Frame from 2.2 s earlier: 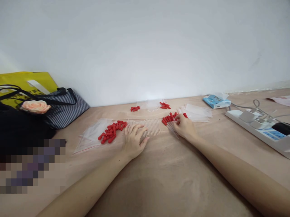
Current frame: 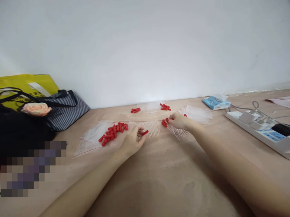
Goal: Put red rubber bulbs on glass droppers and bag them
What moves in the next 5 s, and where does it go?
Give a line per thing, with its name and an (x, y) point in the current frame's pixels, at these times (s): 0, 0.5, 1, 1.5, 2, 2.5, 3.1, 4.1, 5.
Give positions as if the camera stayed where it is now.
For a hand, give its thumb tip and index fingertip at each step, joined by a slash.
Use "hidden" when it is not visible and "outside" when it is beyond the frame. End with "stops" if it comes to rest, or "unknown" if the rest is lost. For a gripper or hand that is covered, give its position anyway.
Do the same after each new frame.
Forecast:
red rubber bulb: (145, 133) (148, 138) (146, 136) (148, 137) (149, 135) (150, 140) (151, 142) (150, 140) (151, 129)
clear glass dropper tube: (171, 121) (164, 129) (161, 125) (157, 136) (156, 137) (156, 140) (156, 140) (157, 139) (159, 131)
left hand: (144, 134)/(143, 133) (149, 139)/(150, 139) (147, 137)/(150, 135) (151, 138)/(151, 137) (150, 137)/(151, 136) (151, 140)/(152, 141) (152, 142)/(153, 143) (151, 142)/(153, 140) (148, 136)/(147, 127)
right hand: (169, 121)/(171, 125) (168, 132)/(167, 134) (163, 127)/(162, 130) (163, 138)/(159, 137) (161, 141)/(159, 141) (164, 142)/(158, 142) (161, 141)/(158, 142) (160, 140)/(157, 138) (162, 132)/(163, 134)

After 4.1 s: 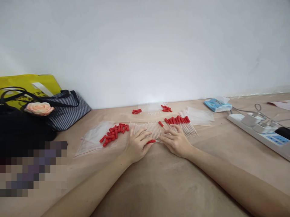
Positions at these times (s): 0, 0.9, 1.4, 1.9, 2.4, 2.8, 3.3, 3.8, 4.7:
red rubber bulb: (152, 141) (153, 130) (165, 122) hidden hidden hidden (164, 122) stops
clear glass dropper tube: (159, 140) (160, 132) hidden hidden hidden hidden (170, 129) stops
red rubber bulb: hidden hidden hidden (124, 127) (137, 122) (154, 147) (151, 139) (152, 139) (151, 143)
clear glass dropper tube: hidden hidden hidden hidden hidden hidden (166, 130) (159, 139) (156, 143)
left hand: (153, 143)/(154, 141) (149, 137)/(148, 128) (121, 123)/(119, 124) (129, 129)/(127, 129) (135, 125)/(136, 124) (152, 151)/(157, 146) (152, 140)/(153, 140) (151, 140)/(154, 138) (152, 143)/(154, 143)
right hand: (162, 141)/(159, 140) (164, 133)/(165, 135) (165, 125)/(169, 125) (164, 126)/(165, 128) (162, 128)/(163, 128) (161, 129)/(161, 129) (172, 134)/(163, 130) (166, 141)/(161, 138) (164, 145)/(159, 143)

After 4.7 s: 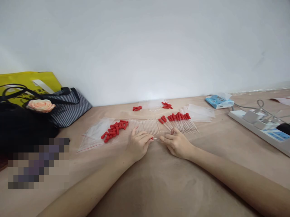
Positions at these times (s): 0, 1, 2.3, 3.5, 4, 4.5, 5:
red rubber bulb: (151, 139) (151, 139) (151, 140) (169, 116) hidden hidden hidden
clear glass dropper tube: (156, 139) (156, 139) (159, 139) (173, 122) hidden hidden hidden
red rubber bulb: hidden hidden hidden hidden hidden (117, 117) (145, 133)
left hand: (152, 139)/(154, 139) (151, 140)/(154, 127) (154, 144)/(155, 136) (121, 119)/(120, 119) (123, 128)/(121, 125) (121, 117)/(121, 117) (146, 135)/(148, 133)
right hand: (164, 141)/(158, 139) (164, 141)/(159, 139) (161, 141)/(159, 140) (172, 121)/(171, 120) (170, 122)/(168, 124) (160, 125)/(160, 124) (165, 125)/(165, 124)

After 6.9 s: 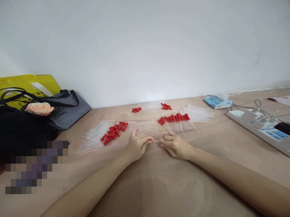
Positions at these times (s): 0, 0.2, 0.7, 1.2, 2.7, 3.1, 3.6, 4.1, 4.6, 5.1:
red rubber bulb: (150, 140) (151, 142) (153, 143) (150, 140) (170, 120) hidden hidden hidden hidden hidden
clear glass dropper tube: (156, 141) (157, 142) (157, 143) (159, 139) (173, 125) hidden hidden hidden hidden hidden
red rubber bulb: hidden hidden hidden hidden hidden hidden hidden (112, 129) (138, 126) (154, 143)
clear glass dropper tube: hidden hidden hidden hidden hidden hidden hidden hidden (158, 122) (165, 131)
left hand: (150, 140)/(153, 142) (152, 142)/(154, 143) (154, 144)/(155, 145) (153, 142)/(153, 140) (150, 138)/(149, 127) (149, 140)/(147, 129) (110, 136)/(112, 130) (115, 135)/(115, 134) (139, 125)/(142, 120) (151, 147)/(155, 144)
right hand: (162, 145)/(158, 145) (163, 143)/(160, 144) (161, 143)/(159, 144) (163, 139)/(160, 138) (170, 123)/(170, 122) (168, 124)/(169, 126) (158, 126)/(158, 125) (156, 125)/(155, 124) (159, 124)/(160, 121) (171, 136)/(162, 131)

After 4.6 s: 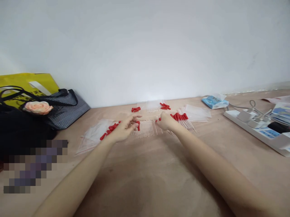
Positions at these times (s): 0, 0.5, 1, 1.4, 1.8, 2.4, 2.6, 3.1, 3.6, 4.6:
red rubber bulb: (138, 125) (153, 142) (150, 137) (150, 136) (150, 138) (153, 141) (152, 141) (150, 140) (150, 142) (158, 119)
clear glass dropper tube: (157, 122) (164, 130) (159, 137) (159, 136) (156, 139) (157, 141) (157, 140) (159, 141) (158, 141) (165, 124)
left hand: (138, 124)/(142, 120) (151, 146)/(154, 142) (151, 138)/(153, 139) (151, 138)/(153, 136) (152, 139)/(155, 139) (154, 142)/(157, 144) (154, 141)/(156, 143) (153, 143)/(153, 142) (155, 142)/(155, 143) (149, 137)/(146, 126)
right hand: (158, 123)/(159, 120) (170, 135)/(161, 130) (165, 139)/(160, 137) (164, 140)/(159, 137) (162, 144)/(157, 142) (165, 141)/(158, 142) (162, 141)/(157, 141) (163, 143)/(160, 143) (161, 142)/(159, 144) (164, 126)/(164, 128)

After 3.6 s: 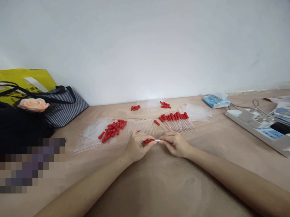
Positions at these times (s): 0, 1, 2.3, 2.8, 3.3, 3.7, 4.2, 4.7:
red rubber bulb: (150, 141) (158, 118) hidden hidden hidden hidden hidden hidden
clear glass dropper tube: (158, 140) (165, 123) hidden hidden hidden hidden hidden hidden
red rubber bulb: hidden hidden hidden (124, 123) (127, 118) (145, 135) (148, 134) (148, 135)
clear glass dropper tube: hidden hidden hidden hidden (165, 127) (159, 133) (158, 135) (154, 136)
left hand: (155, 142)/(154, 143) (148, 136)/(145, 125) (141, 129)/(141, 129) (125, 123)/(122, 123) (129, 119)/(128, 119) (147, 137)/(149, 135) (149, 136)/(152, 131) (151, 136)/(153, 137)
right hand: (161, 142)/(159, 144) (164, 125)/(164, 127) (155, 124)/(156, 123) (155, 122)/(157, 125) (165, 129)/(168, 132) (164, 136)/(162, 136) (161, 138)/(157, 136) (159, 141)/(154, 138)

